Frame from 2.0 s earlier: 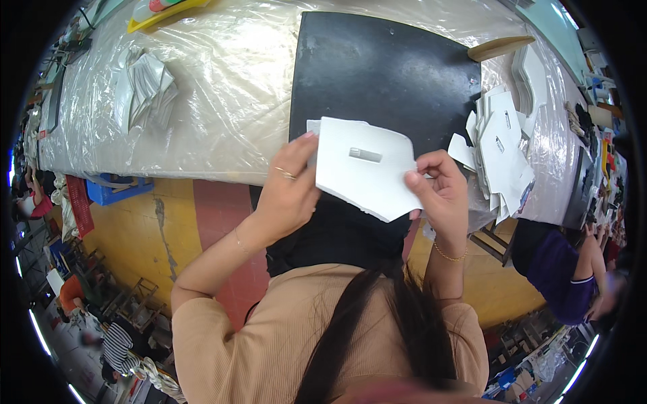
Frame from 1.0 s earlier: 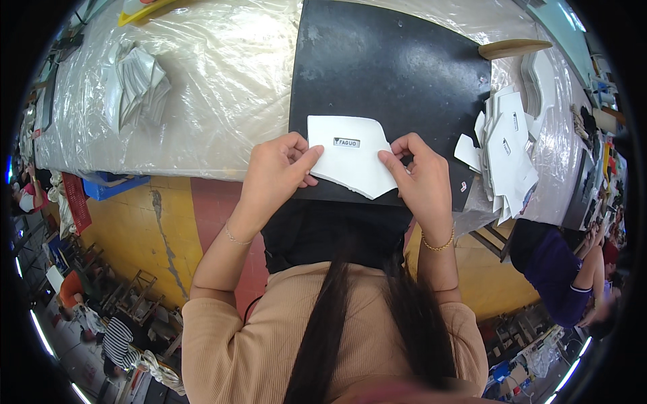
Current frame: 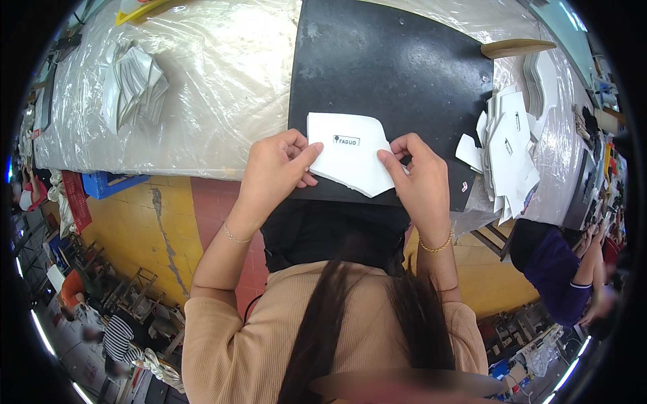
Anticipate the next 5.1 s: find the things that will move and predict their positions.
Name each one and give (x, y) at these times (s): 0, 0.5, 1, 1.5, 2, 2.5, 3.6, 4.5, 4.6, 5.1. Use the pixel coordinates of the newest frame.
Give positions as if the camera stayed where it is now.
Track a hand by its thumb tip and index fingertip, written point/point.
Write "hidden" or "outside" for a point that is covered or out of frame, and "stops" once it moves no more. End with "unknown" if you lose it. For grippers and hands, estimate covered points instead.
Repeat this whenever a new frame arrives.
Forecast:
left hand: (320, 144)/(312, 156) (321, 143)/(312, 155) (320, 143)/(312, 155) (320, 141)/(311, 155) (316, 141)/(310, 154) (316, 139)/(310, 153) (319, 157)/(308, 148) (324, 189)/(321, 150) (318, 177)/(316, 143) (365, 123)/(350, 116)
right hand: (384, 152)/(397, 153) (384, 153)/(396, 154) (383, 153)/(396, 154) (382, 153)/(395, 154) (381, 153)/(392, 153) (384, 151)/(392, 151) (379, 150)/(389, 149) (375, 146)/(387, 146) (377, 149)/(388, 147) (375, 164)/(380, 161)

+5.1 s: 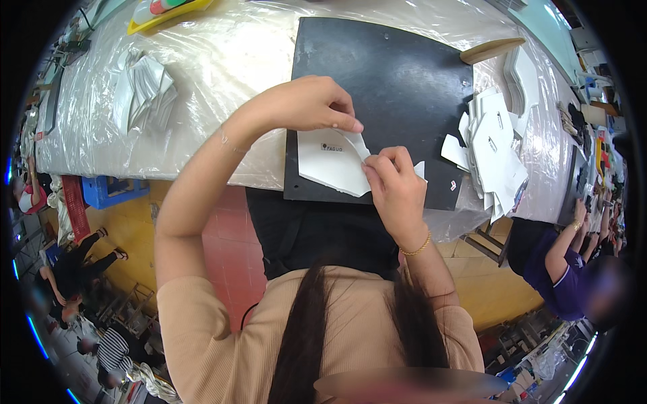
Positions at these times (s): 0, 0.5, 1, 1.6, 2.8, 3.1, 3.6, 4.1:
white shoe panel with rectangular slot: (334, 162) (323, 179) (289, 240) (345, 165) (346, 161) stops
left hand: (356, 128)/(343, 124) (345, 134)/(340, 127) (360, 127)/(360, 108) (314, 158)/(312, 162) (318, 153)/(309, 162) stops
right hand: (367, 168)/(371, 164) (361, 207)/(352, 201) (339, 248)/(334, 240) (378, 165)/(387, 163) (377, 158)/(387, 154) stops

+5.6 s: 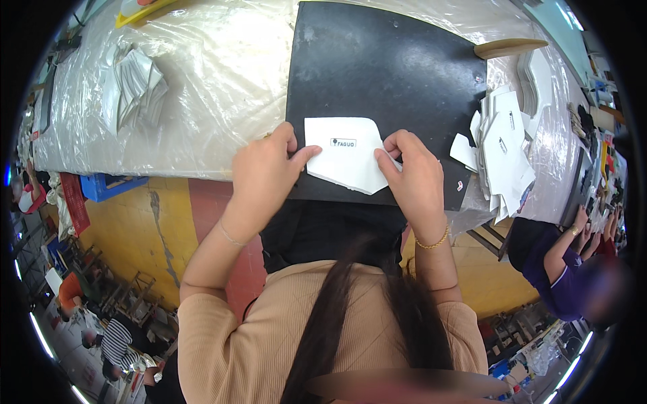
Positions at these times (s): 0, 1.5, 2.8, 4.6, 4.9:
white shoe panel with rectangular slot: (345, 154) (315, 160) (324, 151) stops
white shoe backing piece with FAGUO label: (344, 143) (375, 176) (426, 175) stops
left hand: (311, 151)/(288, 150) (361, 219)/(368, 168) (357, 203)/(363, 165) (303, 162)/(281, 120) (297, 154)/(288, 115)
right hand: (382, 152)/(393, 150) (397, 173)/(404, 165) (357, 202)/(379, 155) (327, 193)/(352, 133) (292, 160)/(305, 103)

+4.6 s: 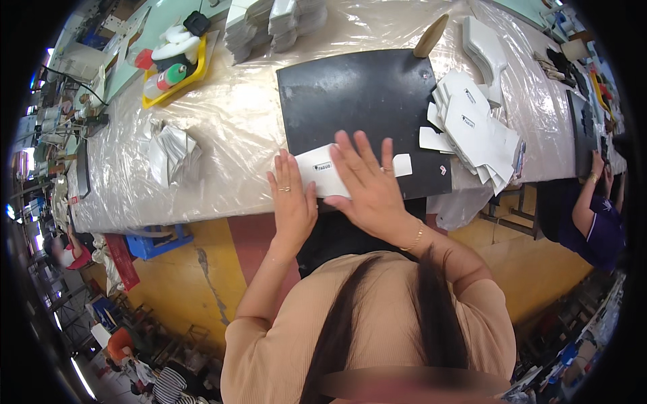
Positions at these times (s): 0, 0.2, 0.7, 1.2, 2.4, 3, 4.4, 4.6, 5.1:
white shoe panel with rectangular slot: (326, 174) (326, 174) (326, 174) (440, 136) (451, 136) (457, 130) hidden hidden hidden
white shoe backing piece with FAGUO label: (401, 165) (401, 165) (401, 165) (438, 127) (466, 178) (472, 187) hidden hidden hidden
pile of white shoe panels: (473, 131) (473, 131) (473, 131) (473, 131) (458, 149) (466, 151) (363, 97) (359, 97) (357, 93)
left hand: (313, 188)/(288, 159) (309, 183)/(295, 156) (322, 183)/(307, 155) (369, 176)/(356, 135) (436, 193)/(445, 162) (440, 191)/(471, 172) (329, 126)/(292, 101) (331, 131)/(300, 105) (319, 135)/(313, 117)
right hand: (331, 203)/(336, 154) (302, 186)/(301, 143) (337, 184)/(347, 146) (452, 139)/(458, 123) (466, 149)/(473, 127) (476, 146)/(469, 132) (369, 157)/(367, 126) (383, 141)/(386, 120) (345, 143)/(344, 130)

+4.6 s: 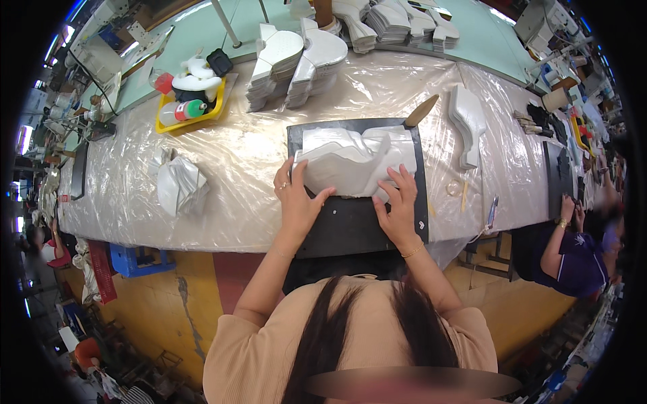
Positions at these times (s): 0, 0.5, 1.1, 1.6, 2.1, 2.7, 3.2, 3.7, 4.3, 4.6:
white shoe panel with greyish backing: (349, 170) (340, 176) (359, 193) (354, 187) (360, 175) (363, 172) (363, 171) (353, 177) (359, 182) (355, 186)
left hand: (328, 187)/(304, 161) (320, 191)/(316, 174) (351, 212)/(356, 192) (346, 215)/(346, 196) (348, 213)/(349, 180) (348, 210)/(352, 181) (350, 211)/(351, 186) (332, 190)/(336, 183) (328, 197)/(332, 190) (331, 204)/(334, 197)
right hand: (372, 199)/(377, 182) (342, 200)/(342, 190) (359, 205)/(363, 202) (351, 208)/(353, 204) (354, 197)/(356, 192) (356, 197)/(360, 193) (356, 199)/(359, 194) (364, 194)/(371, 193) (373, 200)/(383, 183) (354, 208)/(369, 211)

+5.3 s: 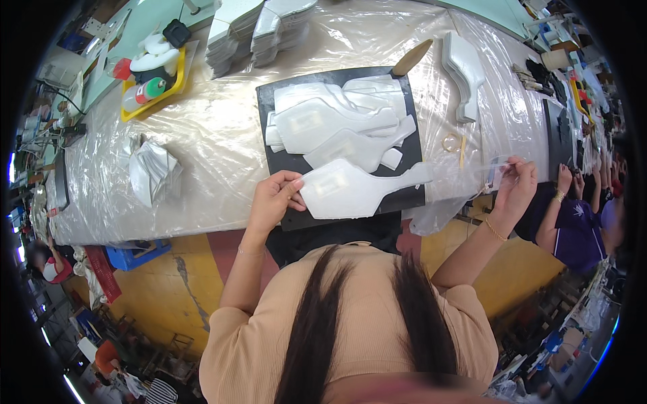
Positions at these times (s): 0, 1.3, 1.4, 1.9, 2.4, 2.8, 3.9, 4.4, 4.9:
white shoe panel with greyish backing: (346, 189) (346, 205) (346, 205) (346, 205) (346, 205) (346, 205) hidden hidden hidden
white shoe panel with greyish backing: (349, 149) (320, 130) (320, 124) (358, 129) (367, 144) (348, 160) (335, 188) stops
clear plastic backing film: hidden hidden hidden hidden hidden hidden (524, 204) (490, 175) hidden
left hand: (299, 180)/(302, 179) (277, 131)/(284, 127) (281, 137)/(287, 127) (333, 166)/(339, 138) (347, 172)/(357, 148) (336, 166)/(337, 152) (301, 177)/(300, 176) (296, 163)/(276, 151) (287, 135)/(275, 120)
right hand: (518, 162)/(518, 170) (344, 194)/(346, 165) (348, 185)/(352, 164) (348, 161)/(351, 156) (362, 168)/(369, 168) (359, 180)/(360, 177) (564, 192)/(561, 197) (503, 137)/(505, 135) (351, 152)/(351, 143)

